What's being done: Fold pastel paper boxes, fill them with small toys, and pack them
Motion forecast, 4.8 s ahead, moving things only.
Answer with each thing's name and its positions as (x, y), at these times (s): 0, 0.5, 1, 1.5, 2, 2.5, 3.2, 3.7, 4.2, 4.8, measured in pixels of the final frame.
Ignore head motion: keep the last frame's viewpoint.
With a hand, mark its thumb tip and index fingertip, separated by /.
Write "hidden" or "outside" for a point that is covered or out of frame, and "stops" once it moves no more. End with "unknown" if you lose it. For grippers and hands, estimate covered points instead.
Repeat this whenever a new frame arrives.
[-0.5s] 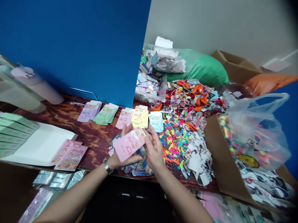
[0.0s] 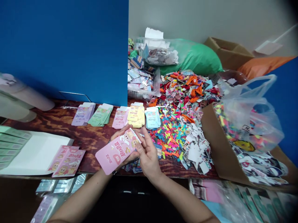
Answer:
pink paper box: (118, 151) (115, 138) (130, 140) (134, 142) (135, 141) (137, 139) (137, 143) (137, 146) stops
left hand: (138, 154)/(124, 131) (127, 145)/(130, 129) (130, 149)/(114, 127) (137, 148)/(130, 127) (137, 146)/(132, 126) (137, 144)/(133, 126) (141, 149)/(134, 128) (140, 153)/(137, 129) (138, 152)/(137, 130) (137, 151)/(136, 129)
right hand: (137, 144)/(143, 127) (133, 150)/(138, 129) (142, 140)/(139, 129) (143, 144)/(138, 138) (141, 148)/(137, 136) (140, 145)/(137, 133) (141, 148)/(137, 133) (147, 148)/(140, 141) (147, 150)/(139, 143) (147, 150)/(138, 142)

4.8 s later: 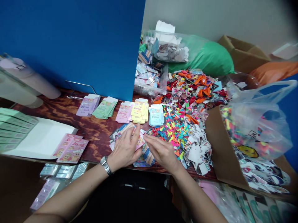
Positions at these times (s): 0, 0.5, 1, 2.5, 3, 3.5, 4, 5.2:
pink paper box: (140, 140) (141, 139) (143, 142) (147, 143) (147, 143) (146, 143) (149, 142) (182, 178)
left hand: (139, 146)/(140, 124) (140, 144)/(141, 123) (144, 146)/(145, 125) (145, 149)/(145, 130) (144, 149)/(145, 130) (144, 149)/(145, 129) (146, 149)/(147, 130) unknown
right hand: (150, 145)/(142, 137) (150, 144)/(144, 137) (153, 144)/(148, 138) (153, 142)/(150, 137) (155, 143)/(151, 135) (153, 145)/(151, 135) (151, 149)/(155, 134) (201, 189)/(201, 175)

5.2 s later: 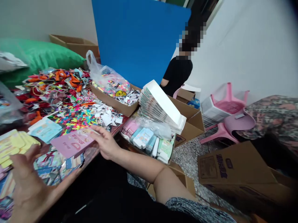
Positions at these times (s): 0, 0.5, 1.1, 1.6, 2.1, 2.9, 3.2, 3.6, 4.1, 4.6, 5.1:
pink paper box: (74, 142) (55, 165) (2, 185) (23, 170) (34, 163) (54, 151) (53, 152) (53, 149) (56, 146) (52, 147) (49, 149)
blue and tan striped card packet: (74, 162) (74, 162) (74, 162) (56, 145) (1, 136) hidden hidden hidden hidden hidden hidden
small toys with white tag: hidden hidden hidden hidden hidden (100, 118) (90, 120) (84, 120) (50, 135) hidden hidden
right hand: (87, 134)/(89, 127) (59, 165)/(59, 159) (77, 127)/(74, 127) (76, 147)/(74, 143) (44, 136)/(36, 140) (99, 121)/(98, 117) (88, 120)/(89, 120) (83, 121)/(84, 122) (54, 136)/(56, 139) (51, 139)/(45, 140) (65, 113)/(68, 113)

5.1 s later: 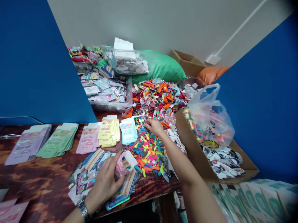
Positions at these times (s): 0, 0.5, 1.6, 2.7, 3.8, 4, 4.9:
pink paper box: (125, 164) (126, 166) (126, 166) (117, 167) (109, 177) (108, 177) (19, 219)
small toy on a backing card: hidden hidden (138, 111) (138, 140) hidden hidden hidden
left hand: (124, 171)/(121, 152) (125, 174)/(123, 154) (124, 174)/(122, 153) (118, 177)/(113, 150) (114, 182)/(106, 161) (114, 181)/(105, 157) (41, 219)/(13, 204)
right hand: (146, 124)/(147, 123) (144, 113)/(142, 112) (138, 113)/(137, 113) (140, 148)/(135, 141) (116, 172)/(114, 168) (115, 172)/(109, 170) (91, 195)/(79, 183)

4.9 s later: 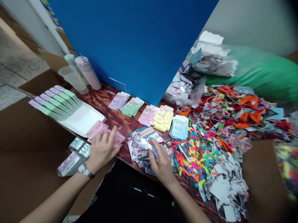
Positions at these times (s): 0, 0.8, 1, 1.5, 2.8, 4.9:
pink paper box: (114, 136) (104, 139) stops
pink paper box: (148, 116) (148, 116) (148, 116) (148, 116) (148, 116) (149, 110)
left hand: (120, 144)/(115, 127) (149, 131)/(149, 119) (152, 130)/(152, 119) (159, 129)/(159, 122) (155, 124)/(149, 107) (152, 117)/(144, 105)
right hand: (150, 152)/(151, 139) (185, 156)/(185, 152) (186, 157)/(186, 154) (190, 159)/(187, 157) (157, 130)/(161, 123) (148, 120)/(149, 116)

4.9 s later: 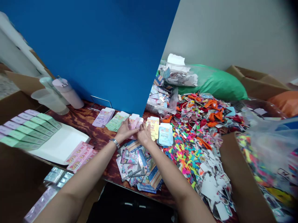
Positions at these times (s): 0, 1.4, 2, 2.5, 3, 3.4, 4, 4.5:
pink paper box: (135, 123) (147, 151) (147, 149) (150, 154) (144, 149) (155, 147) (160, 140) (163, 144)
left hand: (138, 129)/(130, 119) (146, 154)/(144, 139) (142, 153)/(142, 133) (150, 162)/(138, 134) (142, 156)/(137, 137) (149, 158)/(146, 138) (150, 156)/(149, 138) (154, 162)/(153, 142)
right hand: (136, 133)/(136, 129) (149, 144)/(147, 142) (146, 156)/(146, 142) (153, 148)/(150, 143) (157, 156)/(155, 151) (157, 120)/(156, 118) (152, 103)/(149, 102) (152, 108)/(148, 107)

